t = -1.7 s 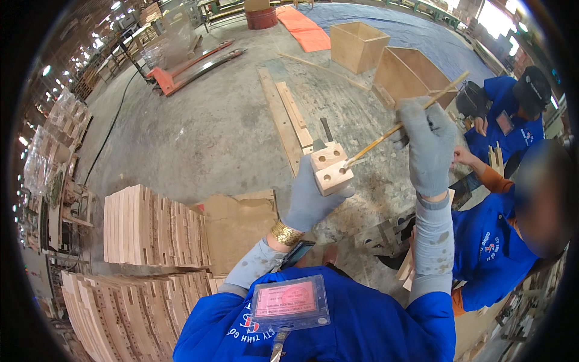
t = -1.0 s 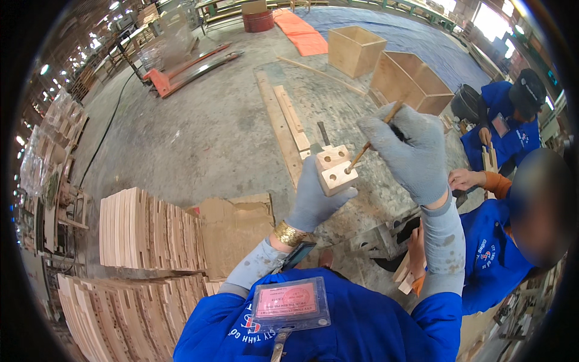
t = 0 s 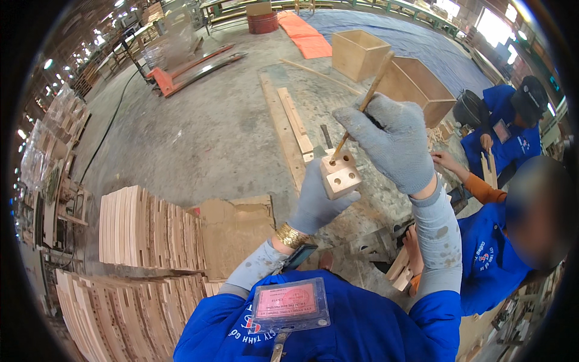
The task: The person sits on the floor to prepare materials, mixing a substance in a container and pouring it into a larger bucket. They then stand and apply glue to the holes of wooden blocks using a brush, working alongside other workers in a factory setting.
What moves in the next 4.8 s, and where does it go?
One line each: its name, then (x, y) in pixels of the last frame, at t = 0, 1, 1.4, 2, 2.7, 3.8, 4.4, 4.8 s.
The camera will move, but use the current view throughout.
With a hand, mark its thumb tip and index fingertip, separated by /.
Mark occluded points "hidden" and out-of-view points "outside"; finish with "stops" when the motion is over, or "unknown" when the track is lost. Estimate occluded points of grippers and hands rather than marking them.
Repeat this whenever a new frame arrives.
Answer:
pair of drilled wooden blocks: (340, 174) (347, 187) (352, 188) (302, 167) (248, 192) (259, 188) (260, 185) (259, 183)
thin wooden glue stick: (363, 107) (414, 184) (363, 185) (342, 152) (344, 196) (366, 177) (358, 184) (363, 183)
left hand: (356, 195)/(333, 162) (359, 214)/(346, 171) (358, 216)/(352, 166) (325, 212)/(322, 189) (214, 184)/(223, 171) (226, 183)/(238, 174) (225, 177)/(238, 166) (222, 175)/(235, 166)
right hand: (341, 117)/(356, 124) (397, 181)/(401, 163) (340, 220)/(361, 176) (325, 170)/(337, 141) (342, 194)/(341, 192) (371, 175)/(364, 175) (346, 187)/(344, 183) (354, 184)/(352, 181)

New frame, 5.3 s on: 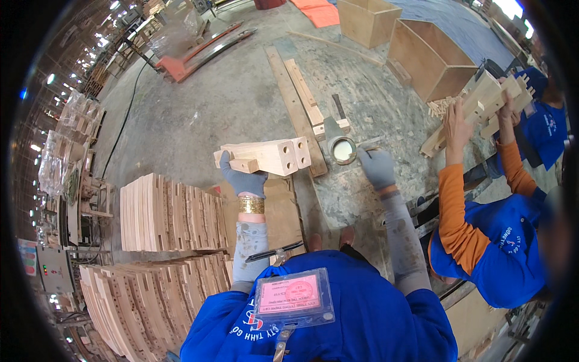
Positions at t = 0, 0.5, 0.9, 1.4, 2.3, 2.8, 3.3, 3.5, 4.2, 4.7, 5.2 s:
thin wooden glue stick: (364, 149) (364, 167) (374, 157) (369, 150) (373, 163) (360, 166) (377, 158) (372, 156) (367, 160) (358, 159) (371, 167)
right hand: (361, 151)/(361, 151) (364, 167)/(363, 166) (383, 160)/(375, 159) (364, 151)/(362, 148) (368, 160)/(364, 160) (345, 167)/(346, 162) (375, 155)/(370, 154) (368, 155)/(363, 154) (356, 161)/(355, 156) (356, 158)/(354, 154) (368, 165)/(365, 167)

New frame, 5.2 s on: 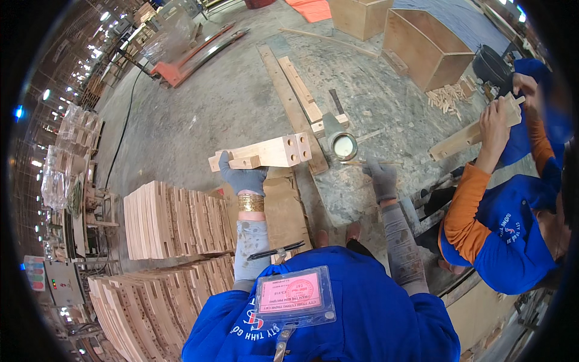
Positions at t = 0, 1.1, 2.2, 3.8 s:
pair of drilled wooden blocks: (262, 153) (262, 154) (313, 118) (381, 104)
thin wooden glue stick: (371, 162) (372, 151) (441, 163) (343, 136)
left hand: (223, 153)/(236, 145) (225, 153)/(237, 144) (291, 101)/(299, 97) (265, 269)/(262, 267)
right hand: (368, 160)/(365, 162) (371, 149)/(366, 148) (437, 164)/(434, 154) (335, 131)/(345, 131)

